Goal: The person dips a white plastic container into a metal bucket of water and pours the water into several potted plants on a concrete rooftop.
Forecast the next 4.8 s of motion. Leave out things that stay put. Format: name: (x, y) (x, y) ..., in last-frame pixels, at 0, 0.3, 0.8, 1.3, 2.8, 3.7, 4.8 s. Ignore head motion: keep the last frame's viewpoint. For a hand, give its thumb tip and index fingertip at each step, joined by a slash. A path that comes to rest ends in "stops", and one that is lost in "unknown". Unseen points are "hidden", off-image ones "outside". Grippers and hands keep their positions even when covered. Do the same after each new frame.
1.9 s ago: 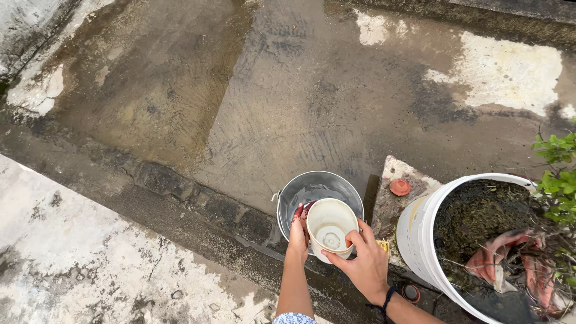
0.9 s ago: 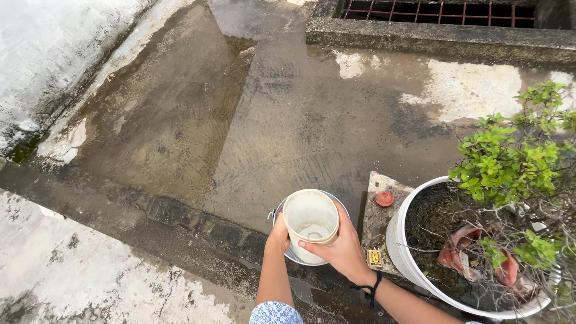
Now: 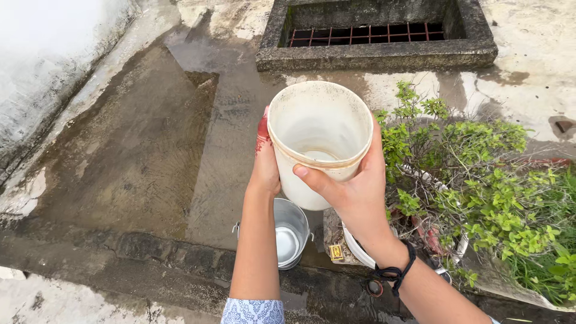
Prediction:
white plastic container: (320, 142) (372, 134) (571, 131) outside outside outside outside
left hand: (262, 114)/(293, 108) (294, 99)/(331, 90) (420, 96)/(451, 70) (560, 110)/(572, 84) outside outside outside
right hand: (296, 170)/(342, 107) (360, 164)/(402, 90) outside outside outside outside outside

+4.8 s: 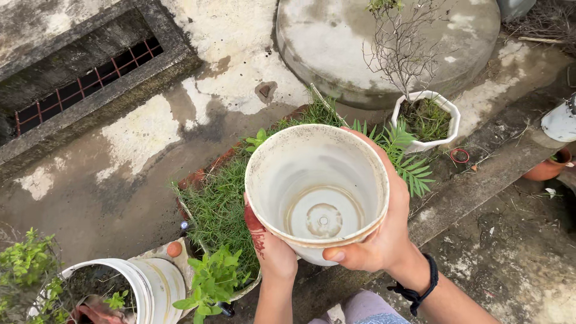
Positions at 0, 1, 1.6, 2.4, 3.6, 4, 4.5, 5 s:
white plastic container: (317, 193) (318, 183) (396, 98) (462, 52) (455, 92) (456, 95) (468, 105) (467, 110)
left hand: (256, 203)/(267, 176) (255, 178)/(287, 160) (323, 100)/(350, 90) (411, 48)/(423, 52) (416, 94)/(439, 101) (409, 95)/(442, 104) (430, 102)/(455, 109) (430, 108)/(458, 115)
right hand: (331, 247)/(347, 132) (313, 216)/(357, 117) (412, 119)/(445, 27) (457, 38)/outside (441, 78)/(492, 33) (442, 79)/(488, 38) (453, 87)/(497, 51) (454, 93)/(492, 61)

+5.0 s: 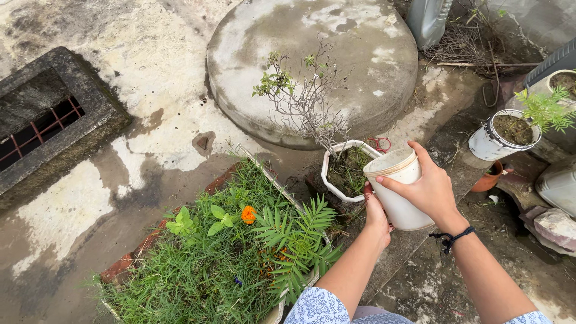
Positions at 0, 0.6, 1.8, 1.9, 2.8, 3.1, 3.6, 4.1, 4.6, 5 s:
white plastic container: (399, 188) (398, 183) (390, 180) (391, 179) (390, 174) stops
left hand: (366, 182)/(393, 183) (364, 177)/(389, 177) (360, 176)/(382, 175) (359, 175)/(383, 175) (358, 171)/(383, 172) stops
right hand: (381, 183)/(411, 142) (379, 176)/(409, 138) (373, 171)/(398, 132) (372, 170)/(397, 132) (370, 163)/(394, 128) (371, 165)/(395, 131) (371, 162)/(393, 130) stops

